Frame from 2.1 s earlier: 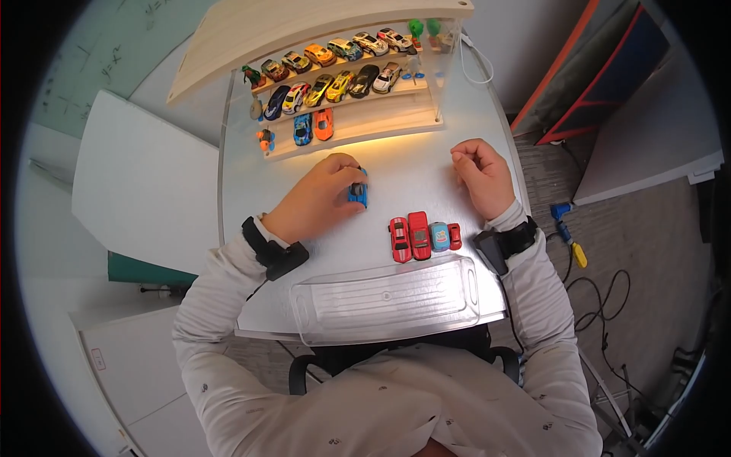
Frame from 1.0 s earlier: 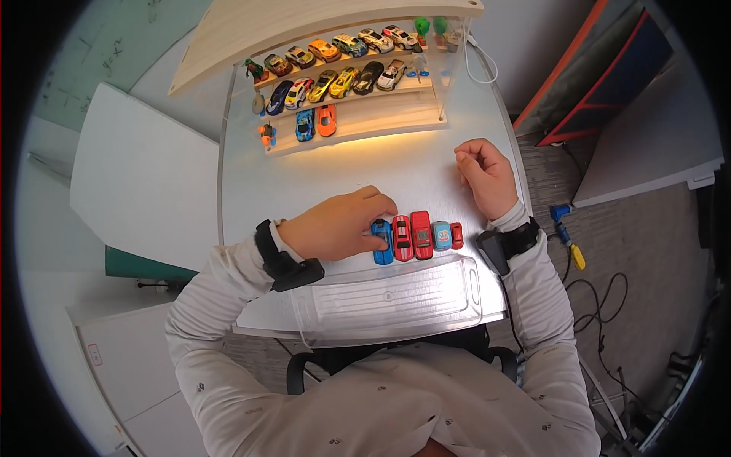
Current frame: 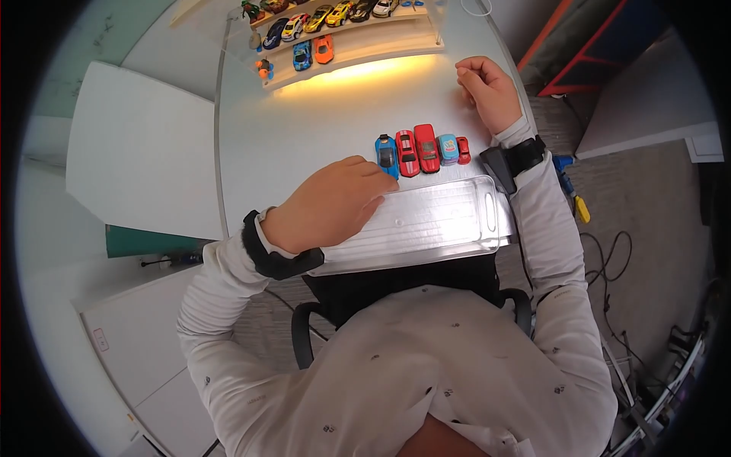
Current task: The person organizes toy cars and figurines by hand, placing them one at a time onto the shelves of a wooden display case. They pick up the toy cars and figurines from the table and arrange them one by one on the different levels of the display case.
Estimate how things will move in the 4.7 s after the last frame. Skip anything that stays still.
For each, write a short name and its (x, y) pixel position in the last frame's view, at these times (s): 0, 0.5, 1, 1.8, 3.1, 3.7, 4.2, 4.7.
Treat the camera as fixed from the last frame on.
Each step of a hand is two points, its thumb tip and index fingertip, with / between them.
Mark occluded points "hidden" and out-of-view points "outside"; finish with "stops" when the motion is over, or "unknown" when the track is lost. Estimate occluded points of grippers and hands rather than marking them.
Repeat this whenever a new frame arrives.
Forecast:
left hand: (375, 201)/(391, 190) (378, 209)/(390, 192) (371, 153)/(381, 123) (396, 155)/(423, 131) (372, 160)/(415, 130) (373, 168)/(422, 131) (375, 168)/(415, 129) (372, 164)/(416, 130)
right hand: (460, 72)/(455, 70) (459, 73)/(454, 72) (459, 93)/(454, 89) (473, 145)/(458, 141) (470, 143)/(453, 136) (474, 150)/(442, 139) stops

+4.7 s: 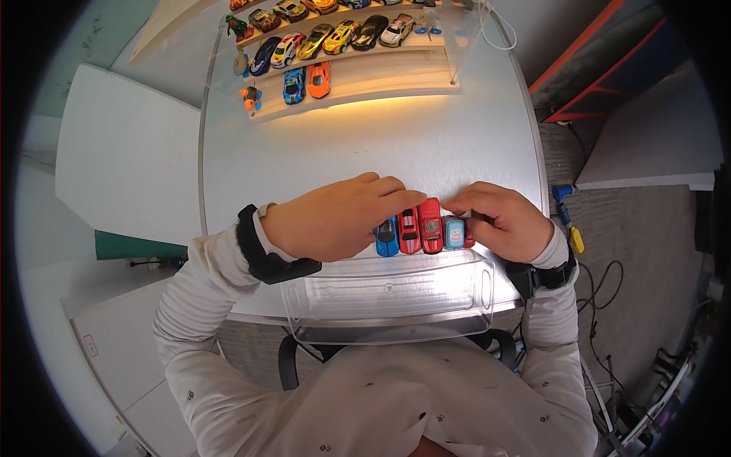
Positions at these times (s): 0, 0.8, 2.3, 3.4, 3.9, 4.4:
orange toy sports car: (319, 80) (319, 80) (320, 73) (345, 216) (351, 230) (357, 230)
left hand: (368, 233)/(420, 200) (362, 229)/(412, 193) (314, 104)/(314, 89) (342, 237)/(344, 203) (341, 250)/(345, 219) (345, 250)/(354, 217)
right hand: (480, 224)/(449, 207) (479, 220)/(452, 202) (478, 121)/(468, 115) (473, 124)/(463, 119) stops

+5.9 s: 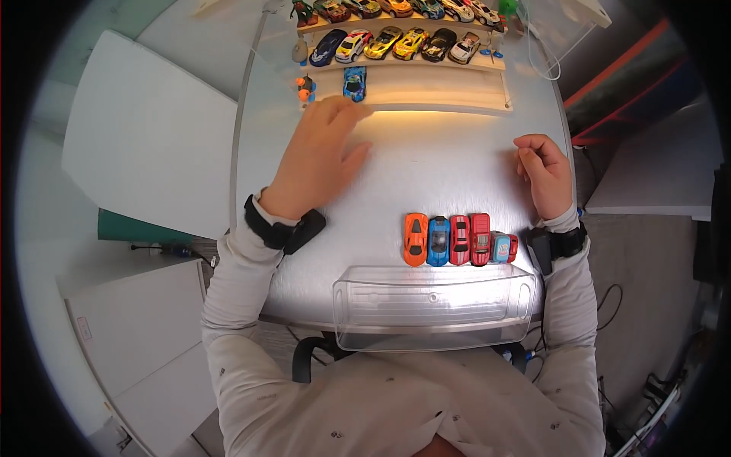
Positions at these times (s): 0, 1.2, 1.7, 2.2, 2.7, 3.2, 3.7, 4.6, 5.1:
blue patterned toy race car: (354, 83) (363, 157) (381, 220) (391, 240) stops
left hand: (363, 149)/(370, 117) (362, 183)/(365, 145) (368, 244)/(383, 215) (378, 261)/(391, 234) (379, 263)/(392, 234) (332, 153)/(331, 133) (304, 108)/(311, 93) (306, 101)/(310, 90) (424, 92)/(434, 67)

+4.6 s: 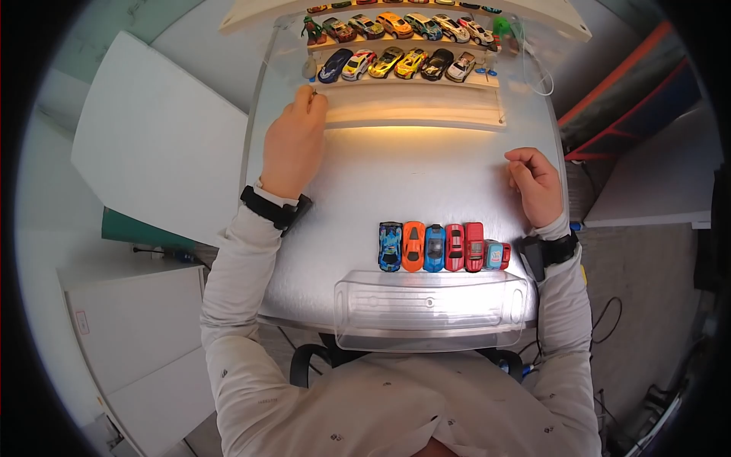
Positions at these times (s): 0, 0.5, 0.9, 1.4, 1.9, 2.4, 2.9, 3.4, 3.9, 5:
silver-white toy car: (461, 67) (461, 67) (471, 61) (453, 101) (433, 146) (393, 176) (365, 244) stops
black toy car: (436, 64) (436, 64) (436, 64) (436, 64) (436, 64) (436, 64) (436, 64) (436, 64) (436, 64) (351, 191)
left hand: (314, 115)/(319, 105) (422, 109)/(431, 86) (454, 81)/(471, 61) (445, 101)/(455, 82) (418, 159)/(443, 142) (380, 198)/(412, 180) (357, 267)/(379, 226) (361, 266)/(380, 228) (402, 133)/(415, 101) (341, 218)/(355, 196)

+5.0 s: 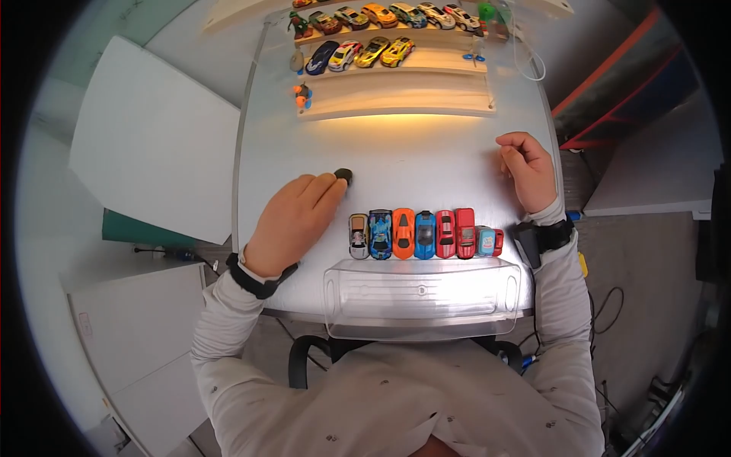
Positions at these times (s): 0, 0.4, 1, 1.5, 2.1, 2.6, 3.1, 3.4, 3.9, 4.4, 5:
black toy car: (340, 181) (337, 223) (339, 233) stops
yellow toy race car: (397, 51) (397, 51) (397, 51) (397, 51) (397, 51) (404, 49) (397, 67) (306, 174) (310, 264) (323, 283) (328, 280)
left hand: (330, 207)/(343, 184) (324, 251)/(329, 216) (324, 257)/(327, 239) (323, 255)/(327, 239) (320, 230)/(321, 205) (387, 66)/(404, 48) (379, 87)/(390, 73) (291, 199)/(298, 182) (309, 299)/(307, 283) (319, 308)/(316, 289) (326, 304)/(323, 285)

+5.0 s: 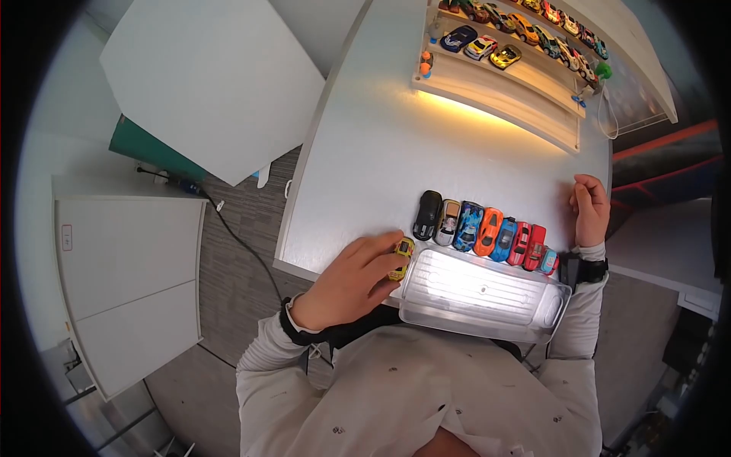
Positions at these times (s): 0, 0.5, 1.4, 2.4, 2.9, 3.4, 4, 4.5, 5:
gold and black toy car: (505, 56) (505, 56) (507, 82) (405, 207) stops
white, yellow and red toy car: (481, 48) (481, 48) (481, 48) (481, 48) (481, 48) (485, 46) (484, 57) (378, 170) (370, 217)
left hand: (394, 284)/(404, 261) (395, 267)/(401, 220) (498, 82)/(508, 75) (389, 227)/(403, 207) (389, 216)/(412, 194) (471, 74)/(498, 53) (478, 70)/(492, 61) (361, 195)/(378, 177) (368, 253)/(376, 217)

